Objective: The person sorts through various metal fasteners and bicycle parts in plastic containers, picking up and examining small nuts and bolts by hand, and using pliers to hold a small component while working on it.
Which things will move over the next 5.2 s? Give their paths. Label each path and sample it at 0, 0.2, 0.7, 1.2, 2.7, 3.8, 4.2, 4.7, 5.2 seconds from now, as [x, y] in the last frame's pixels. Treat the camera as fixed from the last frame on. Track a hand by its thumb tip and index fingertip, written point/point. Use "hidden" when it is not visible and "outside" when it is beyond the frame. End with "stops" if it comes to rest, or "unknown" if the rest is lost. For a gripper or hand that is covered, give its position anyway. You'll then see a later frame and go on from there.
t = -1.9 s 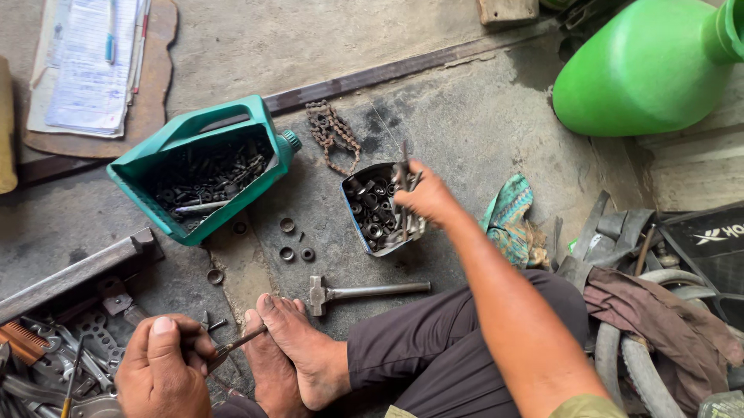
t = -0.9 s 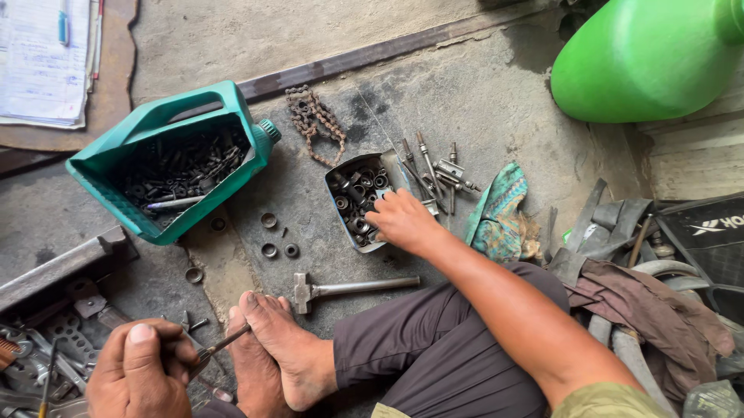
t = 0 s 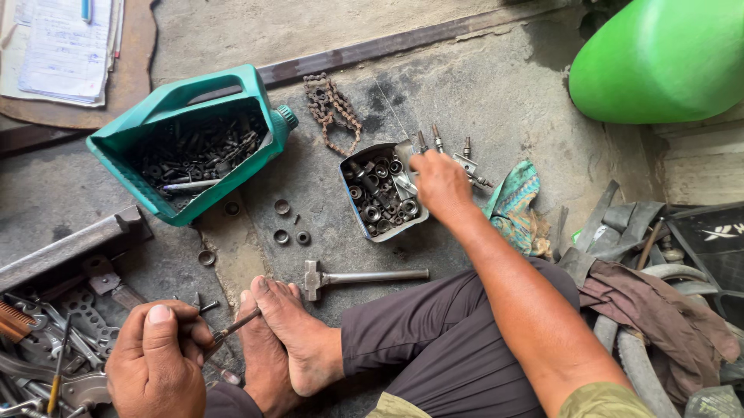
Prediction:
flat slotted metal bracket: [407, 185] [440, 201] stops
shiny steel axle pieces: hidden hidden [376, 183] [375, 183] [457, 168] [457, 158] [473, 175] stops
right hand: [416, 173]/[409, 168] [380, 216]/[366, 201] [405, 205]/[414, 188] [384, 196]/[381, 172] [446, 172]/[465, 162] [450, 169]/[465, 150] [404, 194]/[410, 191] [397, 179]/[393, 154] [395, 185]/[382, 162]

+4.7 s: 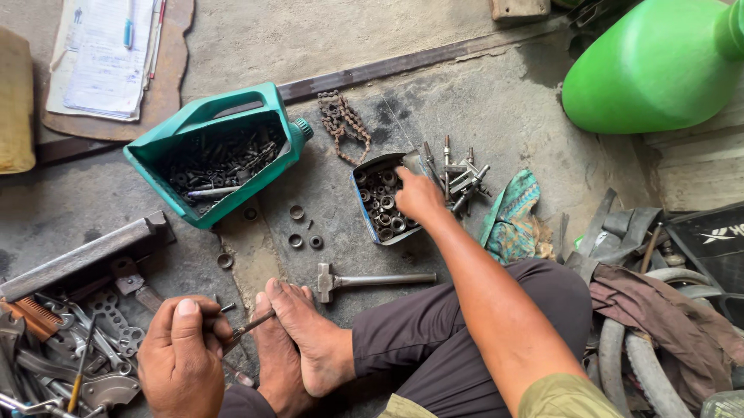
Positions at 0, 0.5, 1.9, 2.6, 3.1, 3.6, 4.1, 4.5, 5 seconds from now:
right hand: [403, 190]/[399, 167] [401, 196]/[389, 174] [412, 195]/[420, 190] [390, 175]/[389, 170] [399, 174]/[398, 171] [420, 177]/[417, 170] [414, 202]/[408, 198] [425, 238]/[404, 234] [422, 232]/[398, 228]

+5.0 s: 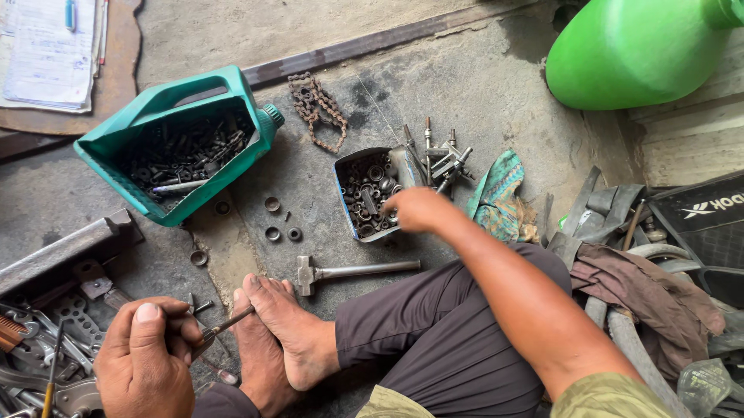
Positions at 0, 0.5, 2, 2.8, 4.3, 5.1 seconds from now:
steel spindle with sleeve: [209, 336] [210, 333] [205, 333] [210, 331] [202, 322] [186, 315]
small steel bearing cup: hidden hidden hidden hidden [134, 318] [167, 306]
left hand: [146, 304]/[181, 307] [148, 303]/[181, 305] [146, 304]/[179, 307] [141, 298]/[174, 305] [141, 319]/[141, 289] [185, 311]/[162, 281]
right hand: [406, 216]/[382, 212] [409, 205]/[392, 199] [404, 223]/[376, 217] [388, 210]/[358, 194] [398, 234]/[380, 219] [271, 345]/[245, 329]

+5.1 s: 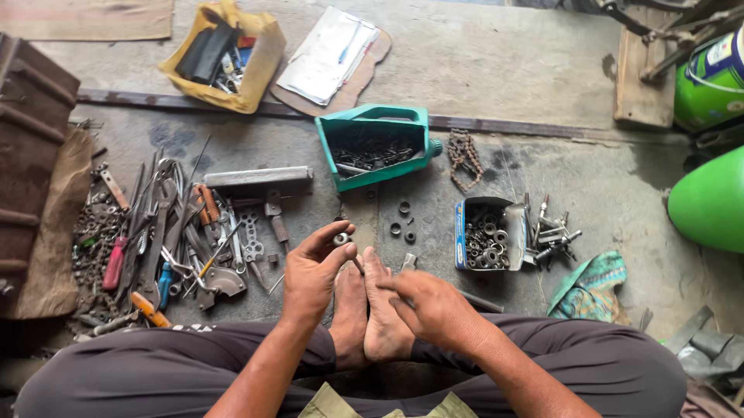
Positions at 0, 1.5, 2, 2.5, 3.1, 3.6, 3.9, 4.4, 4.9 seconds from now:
steel spindle with sleeve: [350, 251] [362, 245] [362, 251] [365, 247] [369, 244] stops
small steel bearing cup: [342, 239] [428, 243] [430, 249] [433, 253] [449, 256] [410, 283] [404, 283] [405, 282] [399, 279]
left hand: [351, 247]/[347, 222] [368, 248]/[369, 231] [367, 253]/[367, 234] [368, 254]/[367, 232] [364, 250]/[357, 232] [394, 284]/[399, 270] [395, 283]/[404, 274] [407, 294]/[405, 272] [400, 290]/[400, 270]
right hand: [390, 303]/[379, 282] [433, 257]/[433, 232] [433, 263]/[433, 237] [448, 259]/[442, 250] [458, 268]/[457, 222] [407, 296]/[439, 243] [412, 295]/[418, 284] [423, 272]/[415, 283] [419, 275]/[408, 280]

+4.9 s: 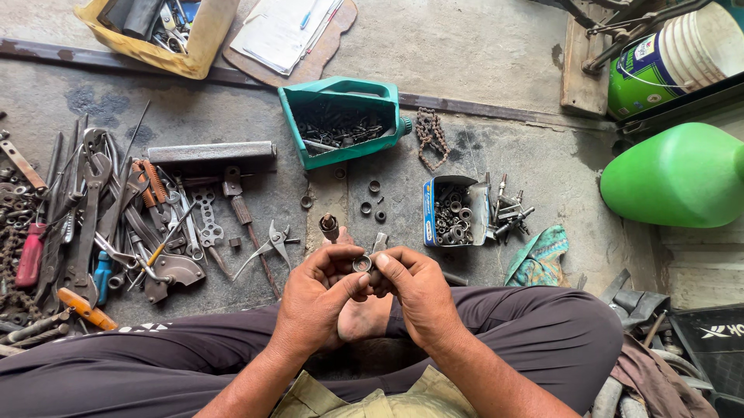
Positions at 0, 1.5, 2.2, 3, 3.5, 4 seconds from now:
steel spindle with sleeve: [329, 228] [329, 228] [301, 209] [30, 226] [97, 232] [272, 218]
small steel hammer: [451, 279] [451, 279] [451, 279] [451, 279] [451, 279] [411, 263]
left hand: [362, 276]/[361, 255] [278, 223]/[278, 205] [313, 214]/[318, 199] [75, 227]/[50, 196] [132, 234]/[116, 206] [291, 227]/[290, 199]
right hand: [382, 259]/[370, 265] [441, 216]/[433, 205] [390, 223]/[383, 221] [269, 261]/[256, 253] [293, 299]/[275, 293] [410, 246]/[408, 232]

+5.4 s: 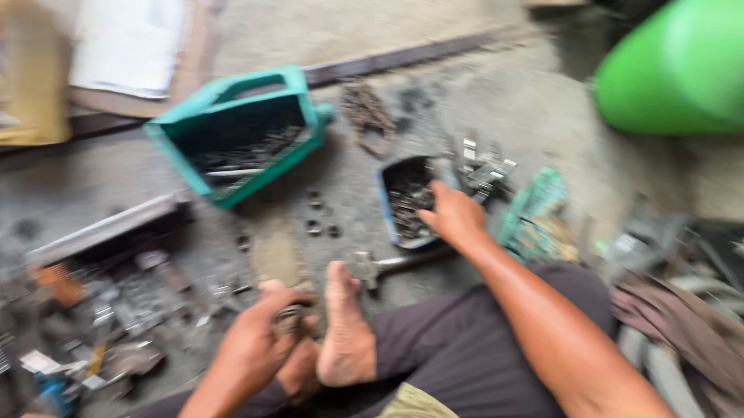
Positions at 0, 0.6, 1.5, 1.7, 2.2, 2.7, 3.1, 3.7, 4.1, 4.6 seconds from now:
small blue box of metal parts: [413, 202] [415, 196] [417, 191] [405, 174] [393, 176] stops
steel spindle with sleeve: [292, 320] [314, 317] [296, 318] [293, 313] [280, 319] [310, 315] [310, 316] [298, 316] [175, 328] outside
left hand: [299, 320]/[309, 301] [310, 323]/[316, 306] [320, 325]/[320, 302] [313, 321]/[316, 307] [303, 324]/[305, 309] [325, 324]/[321, 312] [324, 329]/[319, 315] [312, 323]/[310, 309] [206, 325]/[204, 315] outside
right hand: [420, 213]/[436, 187] [419, 208]/[414, 181] [441, 208]/[448, 202] [435, 201]/[437, 185] [438, 239]/[447, 225] [395, 250]/[379, 227] [401, 227]/[393, 218] [435, 212]/[439, 202] [413, 208]/[411, 193] [313, 189]/[304, 172]

